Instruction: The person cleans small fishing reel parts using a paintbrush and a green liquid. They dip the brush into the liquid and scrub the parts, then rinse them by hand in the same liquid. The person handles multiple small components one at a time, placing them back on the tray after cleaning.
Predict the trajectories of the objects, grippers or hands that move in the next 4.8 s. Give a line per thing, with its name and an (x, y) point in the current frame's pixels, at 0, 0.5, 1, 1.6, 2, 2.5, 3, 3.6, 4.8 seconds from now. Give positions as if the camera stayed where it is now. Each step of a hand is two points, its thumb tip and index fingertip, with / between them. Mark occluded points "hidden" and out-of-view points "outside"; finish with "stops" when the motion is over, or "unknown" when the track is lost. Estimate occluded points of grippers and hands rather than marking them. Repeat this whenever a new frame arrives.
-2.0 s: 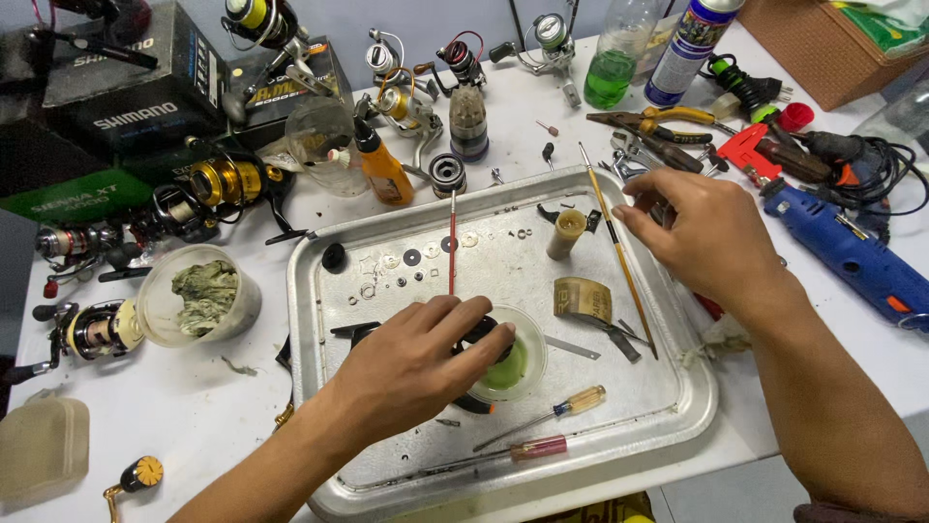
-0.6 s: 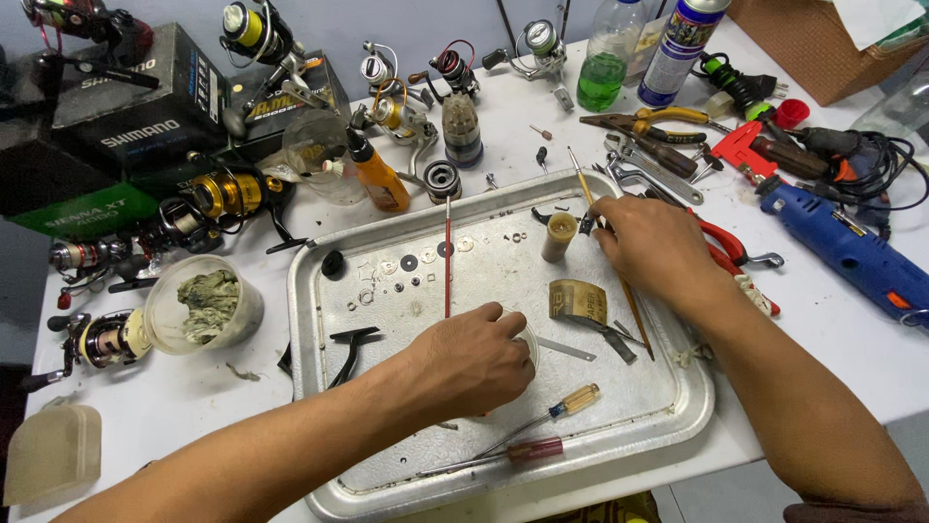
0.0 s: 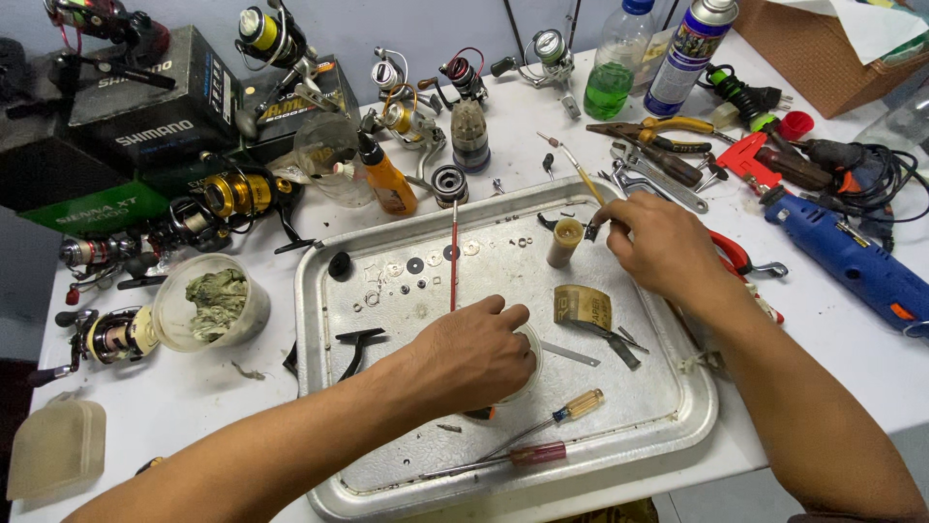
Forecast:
long yellow-handled paintbrush: (627, 232) (653, 246) (703, 233) (705, 331) (661, 374) (646, 387) (644, 386) (664, 391) (666, 394)
black fishing reel rotor: hidden hidden (489, 343) (453, 338) (449, 337) (453, 336) (456, 344) (437, 338) (457, 353)
left hand: (489, 358)/(501, 363) (495, 358)/(501, 361) (484, 354)/(515, 313) (438, 361)/(436, 347) (450, 370)/(423, 350) (453, 363)/(428, 350) (441, 373)/(433, 364) (447, 369)/(444, 303) (453, 367)/(467, 339)
right hand: (613, 228)/(601, 220) (642, 218)/(613, 207) (659, 243)/(645, 233) (620, 352)/(627, 340) (585, 378)/(573, 361) (560, 382)/(542, 363) (560, 378)/(541, 362) (574, 372)/(548, 362) (560, 366)/(546, 370)

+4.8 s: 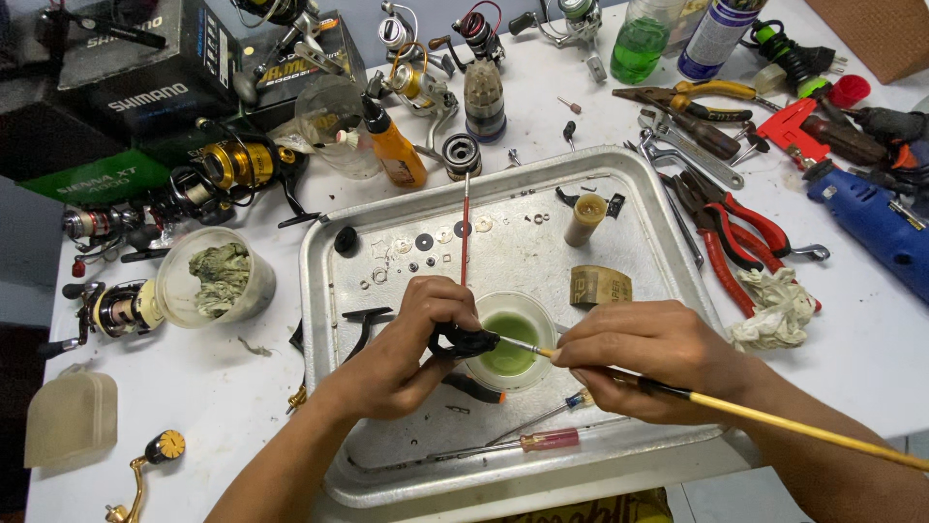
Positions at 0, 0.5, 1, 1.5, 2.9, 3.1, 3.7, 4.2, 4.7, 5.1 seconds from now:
long yellow-handled paintbrush: (692, 397) (691, 416) (683, 423) (693, 413) (679, 417) (694, 409) (677, 438) (694, 415) (726, 372) (726, 382)
black fishing reel rotor: (464, 341) (469, 340) (471, 343) (468, 346) (471, 341) (467, 339) (466, 338) (458, 337) (503, 336) (502, 334)
left hand: (460, 355)/(475, 328) (463, 352)/(486, 325) (466, 352)/(490, 327) (469, 353)/(489, 331) (472, 354)/(489, 326) (459, 350)/(483, 320) (466, 352)/(486, 318) (456, 350)/(474, 317) (477, 361)/(505, 326) (508, 342)/(509, 346)
right hand: (576, 363)/(560, 367) (573, 379)/(551, 366) (568, 395)/(541, 379) (573, 379)/(551, 366) (567, 376)/(549, 370) (574, 374)/(556, 365) (572, 395)/(551, 382) (580, 379)/(555, 367) (604, 354)/(590, 351) (609, 356)/(596, 350)

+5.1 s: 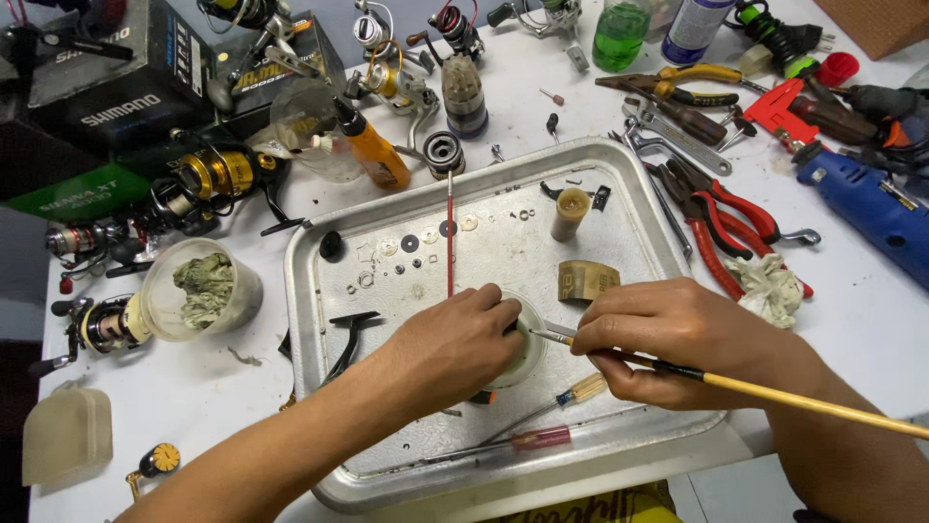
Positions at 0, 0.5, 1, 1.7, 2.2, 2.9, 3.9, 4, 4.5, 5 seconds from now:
long yellow-handled paintbrush: (705, 378) (711, 384) (726, 389) (674, 410) (670, 404) (669, 438) (686, 389) (687, 376) (726, 375) (761, 375)
black fishing reel rotor: (485, 335) (483, 333) (480, 331) (458, 332) (458, 332) (454, 329) (448, 324) (448, 326) (496, 348) (482, 340)
left hand: (495, 342)/(495, 346) (499, 350)/(497, 354) (462, 356)/(465, 340) (439, 354)/(437, 349) (441, 355)/(436, 347) (437, 354)/(435, 347) (431, 343)/(423, 336) (433, 346)/(425, 338) (468, 360)/(476, 364) (493, 352)/(497, 354)
right hand: (590, 355)/(576, 350) (591, 359)/(579, 353) (600, 361)/(576, 356) (562, 372)/(539, 376) (559, 371)/(538, 371) (558, 393)/(534, 372) (568, 359)/(543, 363) (568, 354)/(545, 359) (593, 349)/(570, 344) (617, 342)/(591, 338)

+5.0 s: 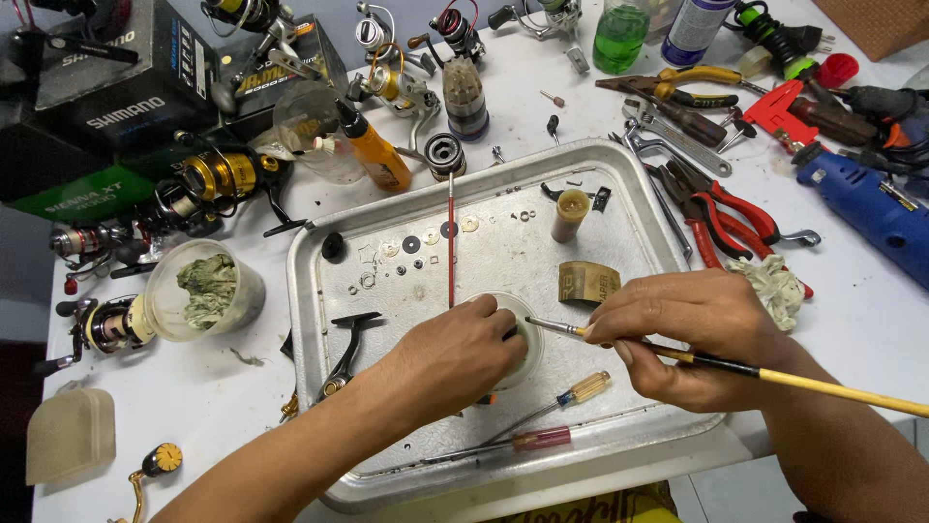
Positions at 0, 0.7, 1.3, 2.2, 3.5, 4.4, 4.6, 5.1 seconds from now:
long yellow-handled paintbrush: (761, 373) (711, 372) (700, 405) (709, 387) (720, 385) (721, 387) (715, 403) (706, 411)
black fishing reel rotor: (484, 340) (463, 326) (464, 330) (476, 335) (491, 338) (466, 334) (457, 332) (458, 334)
left hand: (495, 353)/(499, 354) (465, 356)/(456, 338) (457, 355)/(436, 347) (474, 360)/(497, 295) (484, 356)/(496, 314) (459, 336)/(465, 293) (453, 321)/(461, 294) (449, 317)/(461, 295)
right hand: (618, 342)/(593, 337) (589, 348)/(566, 347) (585, 364)/(557, 368) (578, 356)/(554, 364) (591, 353)/(568, 363) (597, 347)/(571, 359) (589, 357)/(561, 359) (588, 349)/(555, 365)

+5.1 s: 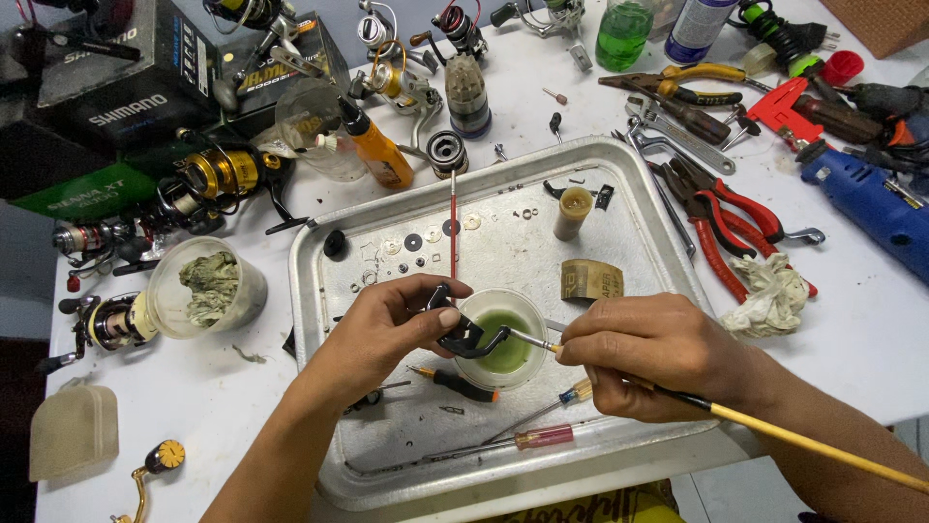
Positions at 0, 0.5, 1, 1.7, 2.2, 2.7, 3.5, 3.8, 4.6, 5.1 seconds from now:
long yellow-handled paintbrush: (713, 408) (736, 385) (715, 425) (703, 439) (717, 429) (731, 408) (719, 409) (712, 428) (732, 406) (734, 406)
black fishing reel rotor: (462, 331) (464, 329) (466, 329) (464, 327) (467, 333) (463, 337) (463, 331) (463, 331) (490, 333) (498, 339)
left hand: (453, 314)/(464, 292) (452, 312)/(462, 289) (455, 309)/(468, 297) (452, 308)/(466, 296) (458, 316)/(469, 299) (457, 320)/(468, 298) (452, 312)/(462, 293) (452, 313)/(462, 293) (496, 354)/(491, 315) (496, 357)/(495, 326)
right hand: (593, 346)/(560, 363) (603, 341)/(583, 352) (596, 355)/(571, 362) (577, 383)/(564, 367) (597, 359)/(570, 361) (603, 352)/(573, 359) (589, 352)/(566, 372) (585, 361)/(561, 378) (606, 340)/(585, 354) (606, 339)/(582, 356)

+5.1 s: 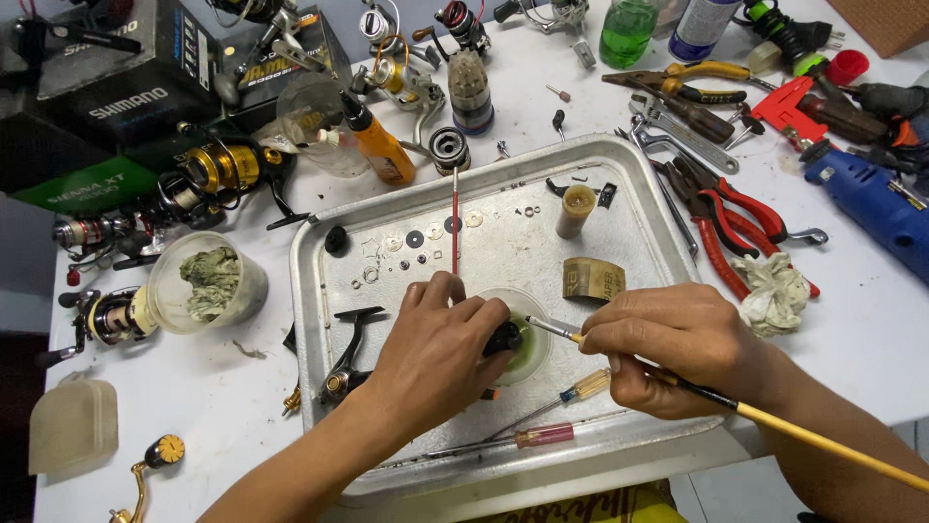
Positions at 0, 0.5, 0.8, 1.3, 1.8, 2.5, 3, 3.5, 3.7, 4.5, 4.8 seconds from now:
long yellow-handled paintbrush: (739, 408) (754, 396) (746, 390) (741, 379) (736, 377) (735, 372) (736, 375) (727, 378) (682, 389) (638, 375) (640, 376)
black fishing reel rotor: (501, 338) (491, 339) (488, 349) (488, 352) (486, 353) (486, 349) (479, 342) (327, 313) (290, 331) (374, 438) (388, 447)
left hand: (499, 356)/(498, 326) (503, 360)/(486, 323) (508, 363)/(496, 328) (511, 372)/(493, 332) (508, 367)/(488, 336) (508, 363)/(487, 331) (485, 361)/(474, 319) (289, 283)/(323, 281) (254, 304)/(282, 295) (378, 411)/(365, 399) (381, 415)/(369, 411)
right hand: (611, 339)/(587, 356) (626, 342)/(595, 346) (619, 336)/(594, 350) (618, 330)/(590, 341) (612, 336)/(587, 339) (613, 335)/(586, 340) (610, 336)/(588, 342) (622, 339)/(593, 314) (594, 352)/(584, 327) (609, 355)/(596, 337) (607, 354)/(595, 338)

